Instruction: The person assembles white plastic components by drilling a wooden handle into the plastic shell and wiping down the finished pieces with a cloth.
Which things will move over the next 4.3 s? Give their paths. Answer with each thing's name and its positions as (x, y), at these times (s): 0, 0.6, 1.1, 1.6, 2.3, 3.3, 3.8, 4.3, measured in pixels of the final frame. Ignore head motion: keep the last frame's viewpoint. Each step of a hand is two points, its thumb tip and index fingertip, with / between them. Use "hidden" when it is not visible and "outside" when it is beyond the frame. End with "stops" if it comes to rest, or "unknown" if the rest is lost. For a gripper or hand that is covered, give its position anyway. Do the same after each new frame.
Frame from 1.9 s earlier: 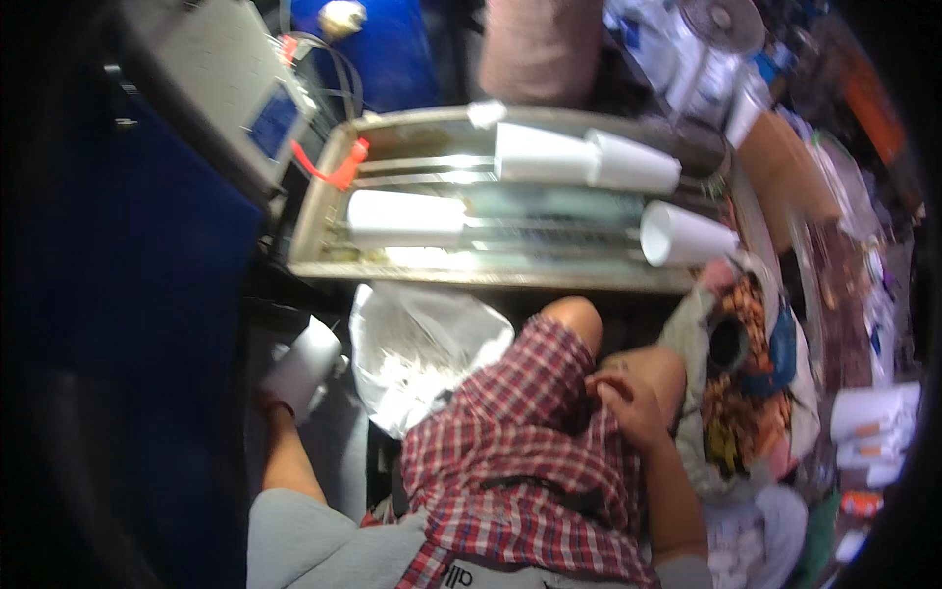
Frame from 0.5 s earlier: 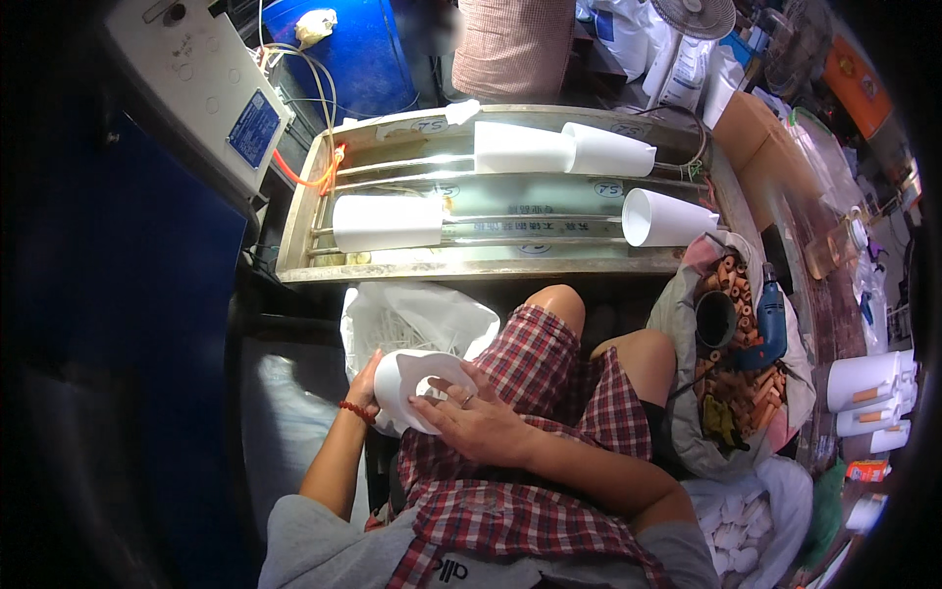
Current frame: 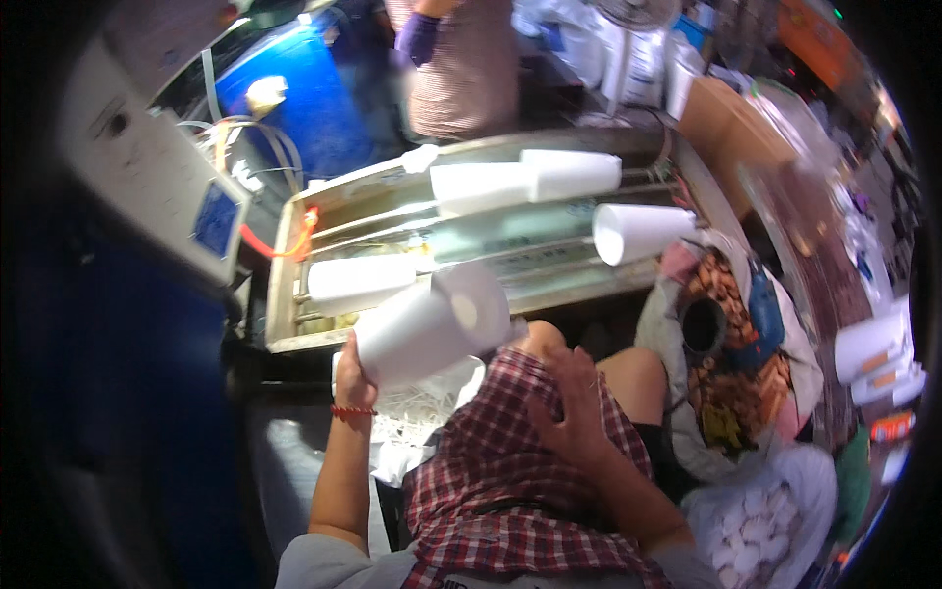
white plastic jug: (431, 327) (542, 243) stops
white plastic jug: (361, 280) (361, 280) (328, 292) (307, 285) (343, 242) (369, 279) (408, 287) (520, 403)
yellow and black cloth: (717, 426) (717, 426) (717, 426) (717, 426) (759, 413) (391, 291) (413, 302) (686, 342)
left hand: (350, 330)/(372, 321) (485, 236)/(488, 241) (382, 293)/(378, 287) (337, 272)/(335, 264) (331, 249)/(312, 242) (351, 342)/(349, 334) (363, 344)/(368, 330) (424, 393)/(416, 369)
right hand: (536, 398)/(544, 363) (605, 385)/(607, 367) (608, 384)/(608, 371) (742, 425)/(751, 409) (762, 408)/(768, 398) (401, 322)/(381, 307) (424, 357)/(402, 344) (679, 373)/(673, 359)

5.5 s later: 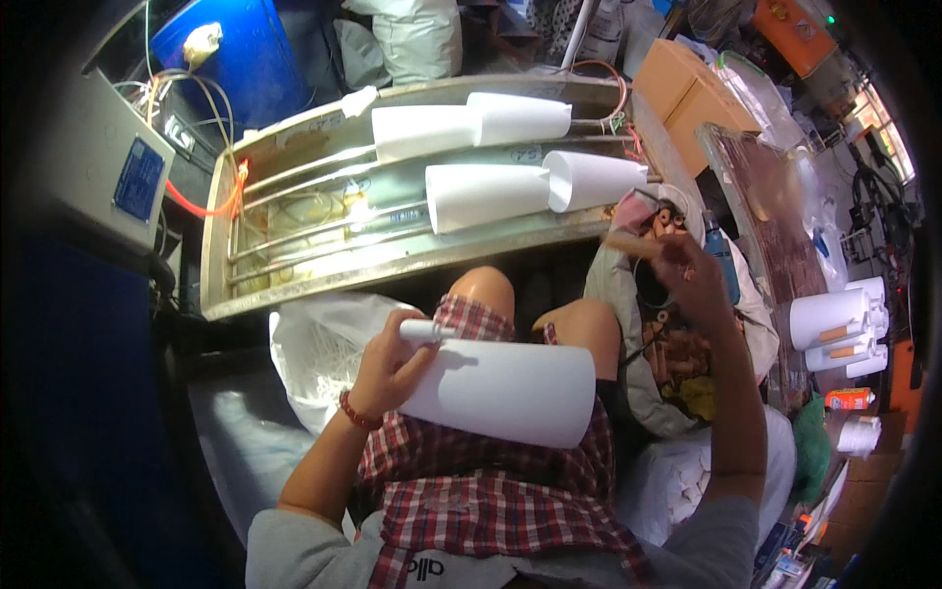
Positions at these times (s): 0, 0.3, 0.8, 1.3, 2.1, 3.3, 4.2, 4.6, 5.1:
white plastic jug: (493, 390) (495, 397) (493, 404) (492, 416) (501, 425) (460, 218) (407, 243) (411, 243) (406, 249)
wooden handle: (633, 244) (494, 339) (478, 346) (470, 359) hidden hidden (386, 320) (385, 322) (380, 326)
white plastic lid: hidden hidden hidden hidden hidden hidden (494, 288) (497, 296) (489, 311)
left hand: (432, 348)/(424, 324) (435, 353)/(427, 326) (438, 358)/(431, 329) (443, 378)/(433, 345) (445, 387)/(433, 353) (414, 257)/(426, 252) (398, 306)/(413, 304) (403, 310)/(415, 310) (400, 315)/(413, 311)
right hand: (658, 266)/(662, 243) (531, 364)/(530, 331) (500, 358)/(497, 332) (482, 376)/(483, 349) (465, 397)/(468, 370) (696, 514)/(710, 506) (486, 332)/(516, 245) (495, 336)/(511, 271) (515, 335)/(495, 321)

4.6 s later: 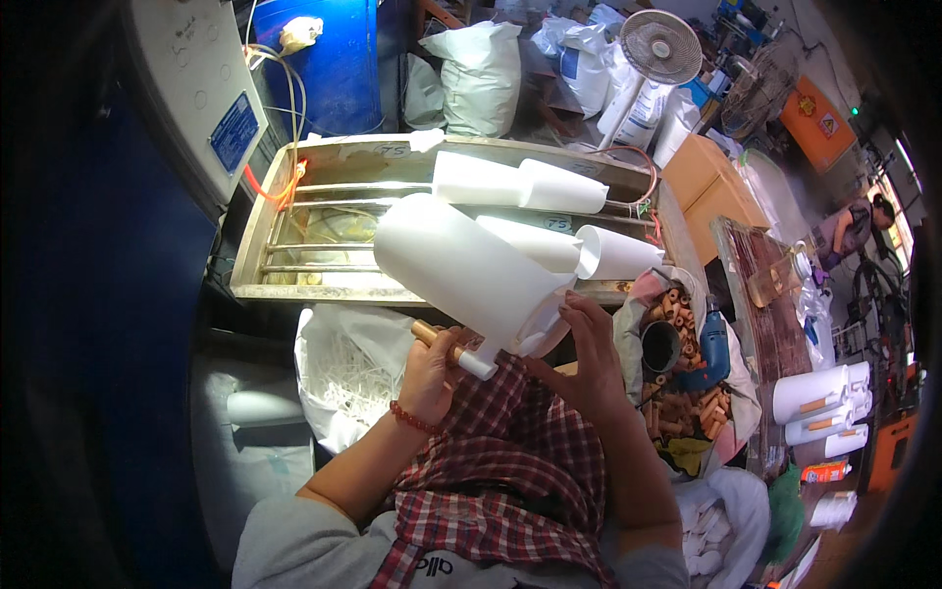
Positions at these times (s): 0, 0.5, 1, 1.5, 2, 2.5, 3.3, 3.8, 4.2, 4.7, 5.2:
white plastic jug: (469, 274) (466, 279) (445, 272) (453, 289) (451, 277) (459, 281) (484, 297) (464, 288) (468, 312) (449, 297) (449, 312)
wooden handle: (431, 337) (429, 338) (414, 337) (420, 341) (410, 337) (403, 337) (409, 340) (396, 338) (408, 352) (395, 352) (412, 358)
white plastic lid: (545, 327) (537, 337) (529, 324) (525, 325) (527, 316) (514, 333) (522, 339) (516, 326) (523, 349) (514, 336) (525, 345)
left hand: (451, 330)/(459, 333) (450, 332)/(460, 332) (432, 327)/(445, 325) (440, 336)/(451, 336) (433, 328)/(442, 326) (426, 330)/(430, 332) (438, 340)/(445, 336) (429, 333)/(434, 328) (435, 350)/(439, 348) (424, 347)/(428, 345) (436, 353)/(443, 350)
right hand: (533, 362)/(562, 307) (551, 362)/(545, 343) (534, 352)/(531, 319) (545, 348)/(521, 345) (554, 300)/(573, 275) (509, 382)/(522, 375) (517, 373)/(525, 339) (522, 370)/(554, 315) (540, 360)/(543, 329) (522, 344)/(522, 329) (516, 371)/(543, 320)

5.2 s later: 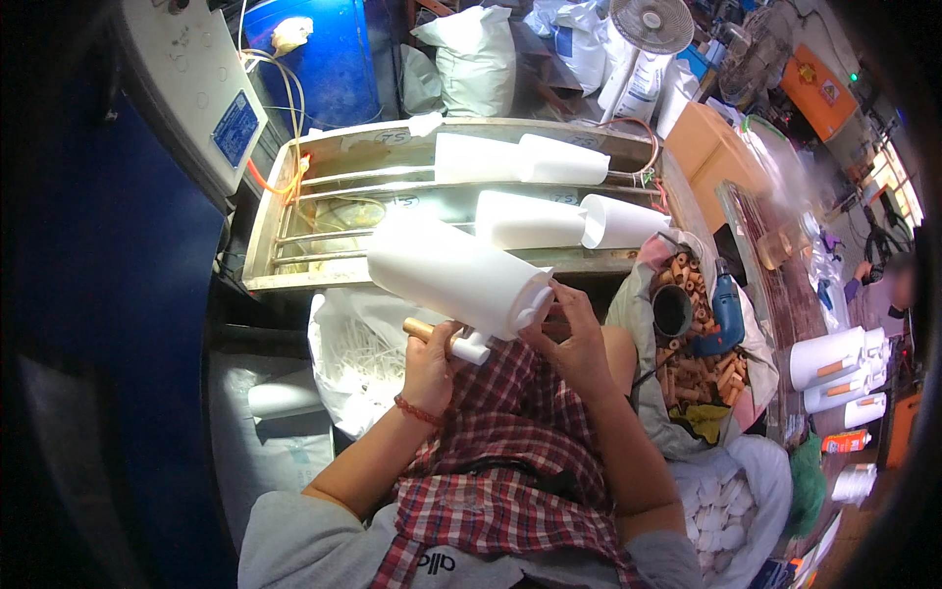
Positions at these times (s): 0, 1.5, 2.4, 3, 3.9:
white plastic jug: (453, 277) (530, 263) (595, 375) stops
wooden handle: (424, 331) hidden (519, 344) stops
blue electric drill: (724, 312) (724, 312) (732, 310) (735, 314) (638, 375)
left hand: (445, 323)/(453, 321) (482, 307)/(476, 297) (653, 314)/(654, 309) (671, 301)/(669, 299) (507, 287)/(507, 284)
right hand: (525, 335)/(549, 283) (555, 379)/(532, 375) (724, 335)/(713, 334) (740, 346)/(731, 343) (665, 424)/(657, 424)

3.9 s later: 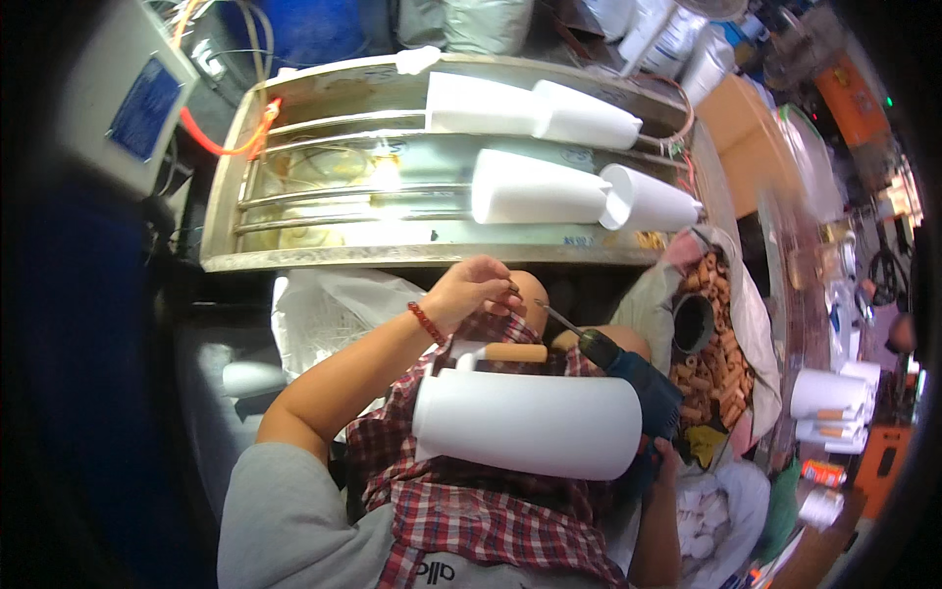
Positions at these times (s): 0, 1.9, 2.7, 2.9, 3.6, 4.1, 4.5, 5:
white plastic jug: (527, 424) (528, 431) (474, 405) (479, 407) (484, 412) (517, 423) (535, 428) (503, 462)
wooden handle: (515, 352) (516, 357) (460, 318) (469, 320) (468, 324) (492, 340) (490, 344) (449, 362)
blue electric drill: (643, 395) (645, 391) (636, 401) (636, 401) (633, 402) (632, 399) (638, 397) (661, 416)
small screw: (517, 296) (527, 296) (495, 327) (490, 326) hidden hidden hidden hidden
left hand: (506, 283)/(507, 278) (519, 361)/(497, 332) (467, 327)/(456, 319) (474, 328)/(464, 318) (476, 333)/(468, 321) (495, 352)/(494, 332) (494, 362)/(494, 337) (449, 394)/(446, 365)
right hand: (660, 442)/(651, 437) (658, 438)/(651, 441) (655, 439)/(639, 421) (655, 439)/(638, 423) (654, 442)/(638, 421) (649, 442)/(636, 415) (654, 439)/(641, 414) (679, 460)/(675, 415)

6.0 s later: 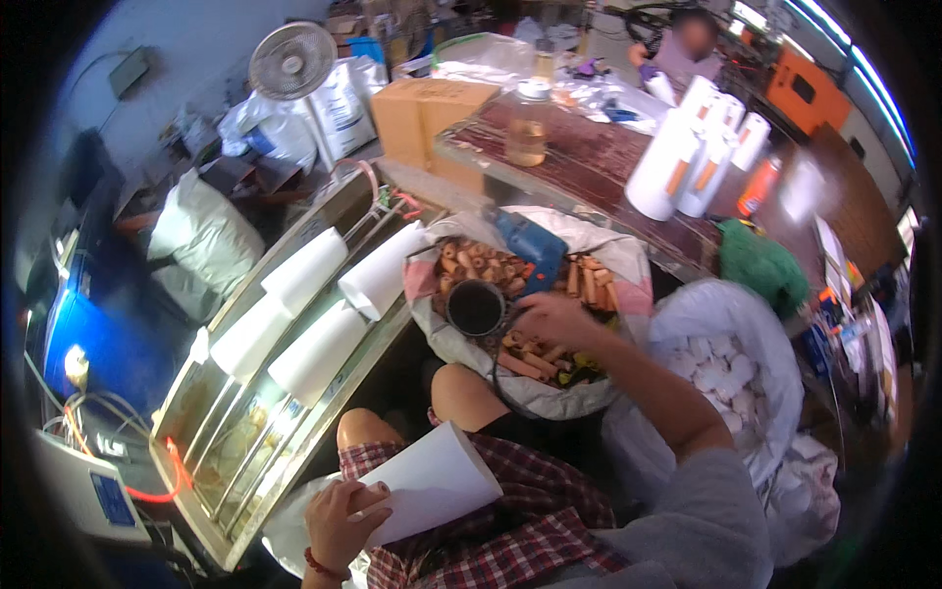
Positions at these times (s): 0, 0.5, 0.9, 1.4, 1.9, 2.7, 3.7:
white plastic jug: (419, 484) (404, 499) (652, 189) (657, 152) (632, 159) stops
white plastic jug: hidden hidden hidden hidden hidden outside (318, 560)
wooden handle: hidden hidden (678, 205) (682, 164) hidden hidden hidden
left hand: (388, 511)/(357, 489) (242, 521)/(233, 496) (239, 481)/(240, 470) (235, 534)/(234, 539) outside (346, 585)/(340, 584) (288, 585)/(302, 574)
right hand: (514, 328)/(512, 315) (383, 446)/(355, 428) (667, 192)/(665, 201) (661, 168)/(669, 178) (548, 309)/(544, 284) (510, 390)/(496, 373) (364, 579)/(325, 577)

